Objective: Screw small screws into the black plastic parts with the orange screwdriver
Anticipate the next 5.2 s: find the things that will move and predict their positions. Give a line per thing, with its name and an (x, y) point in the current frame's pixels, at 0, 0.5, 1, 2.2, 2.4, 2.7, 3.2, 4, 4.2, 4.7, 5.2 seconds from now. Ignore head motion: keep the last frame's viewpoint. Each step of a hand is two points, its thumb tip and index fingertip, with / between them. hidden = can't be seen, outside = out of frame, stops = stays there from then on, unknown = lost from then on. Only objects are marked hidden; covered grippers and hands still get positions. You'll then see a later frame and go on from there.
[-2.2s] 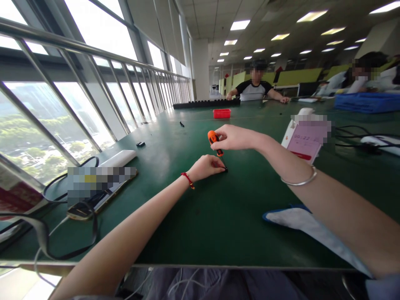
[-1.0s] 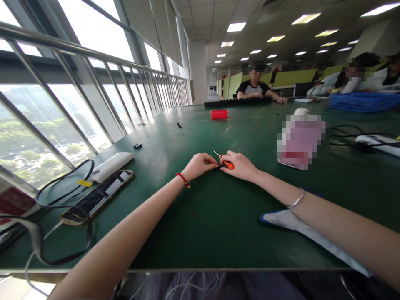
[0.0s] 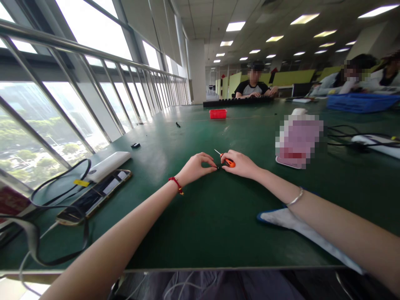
orange screwdriver: (229, 162) (231, 160) (231, 160) (231, 160) (231, 160) (231, 160) (231, 160) (245, 153) (244, 155) (243, 156) (238, 150)
small black plastic part: (219, 167) (217, 168) (143, 153) (144, 158) (144, 157) (144, 157) (178, 147) (215, 167) stops
left hand: (216, 169)/(215, 168) (215, 169)/(216, 169) (146, 156)/(142, 155) (144, 156)/(139, 156) (144, 156)/(139, 156) (145, 158)/(140, 157) (181, 150)/(180, 149) (218, 171)/(219, 169) stops
right hand: (224, 167)/(222, 164) (227, 165)/(225, 163) (227, 166)/(225, 163) (227, 166)/(225, 163) (227, 166)/(225, 163) (227, 165)/(225, 163) (227, 165)/(225, 163) (236, 146)/(242, 158) (234, 148)/(240, 160) (233, 149)/(240, 160) (232, 150)/(236, 148)

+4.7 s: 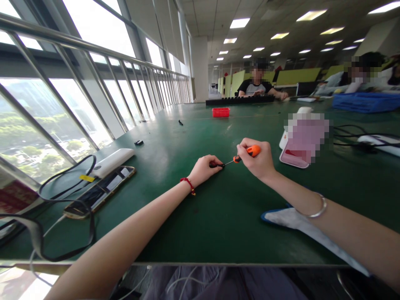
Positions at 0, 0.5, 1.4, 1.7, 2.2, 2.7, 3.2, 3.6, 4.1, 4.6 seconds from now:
orange screwdriver: (248, 153) (243, 147) (243, 146) (244, 152) (241, 145) (243, 149) (244, 154) (246, 153) (245, 152) (242, 148)
right hand: (238, 147)/(244, 158) (236, 148)/(241, 145) (236, 150)/(239, 141) (234, 149)/(239, 152) (235, 150)/(237, 142) (235, 149)/(239, 138) (232, 150)/(236, 146) (234, 150)/(238, 141) (232, 149)/(236, 148) (233, 149)/(237, 143)

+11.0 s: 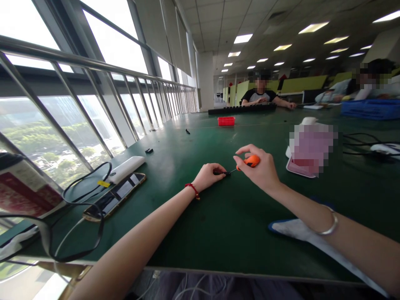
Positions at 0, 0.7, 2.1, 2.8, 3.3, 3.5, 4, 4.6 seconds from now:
orange screwdriver: (249, 163) (249, 163) (243, 155) (248, 157) (248, 156) (249, 161) (248, 158) (250, 163)
right hand: (235, 159)/(238, 155) (234, 160)/(239, 155) (237, 161)/(240, 147) (237, 160)/(241, 150) (239, 159)/(242, 147) (236, 159)/(240, 157) (238, 159)/(241, 153) (236, 159)/(241, 153)

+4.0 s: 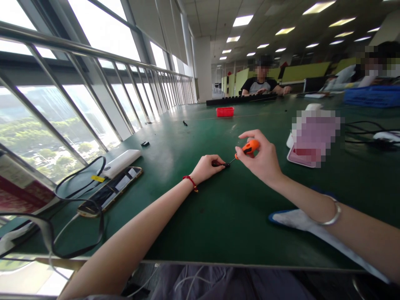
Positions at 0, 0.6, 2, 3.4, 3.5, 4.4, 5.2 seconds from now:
right hand: (237, 150)/(240, 142) (235, 150)/(241, 143) (237, 151)/(241, 139) (240, 146)/(244, 155) (239, 146)/(244, 156) (236, 152)/(239, 146) (233, 150)/(239, 157)

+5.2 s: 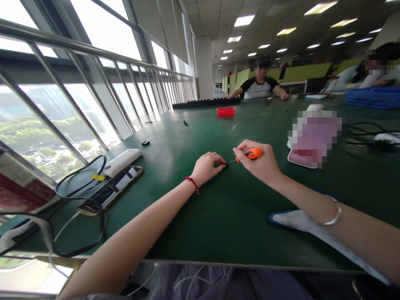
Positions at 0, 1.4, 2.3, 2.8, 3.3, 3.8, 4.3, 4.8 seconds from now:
orange screwdriver: (250, 155) (240, 162) (239, 164) (239, 163) (239, 164) (239, 163) (239, 160) (245, 122)
small black plastic part: (225, 163) (228, 168) (172, 161) (148, 159) (148, 160) (148, 159) (157, 157) (225, 161)
right hand: (234, 150)/(239, 157) (232, 166)/(231, 163) (234, 168)/(231, 166) (234, 168)/(231, 166) (234, 168)/(231, 166) (234, 169)/(231, 166) (230, 164)/(231, 162) (236, 124)/(242, 124)

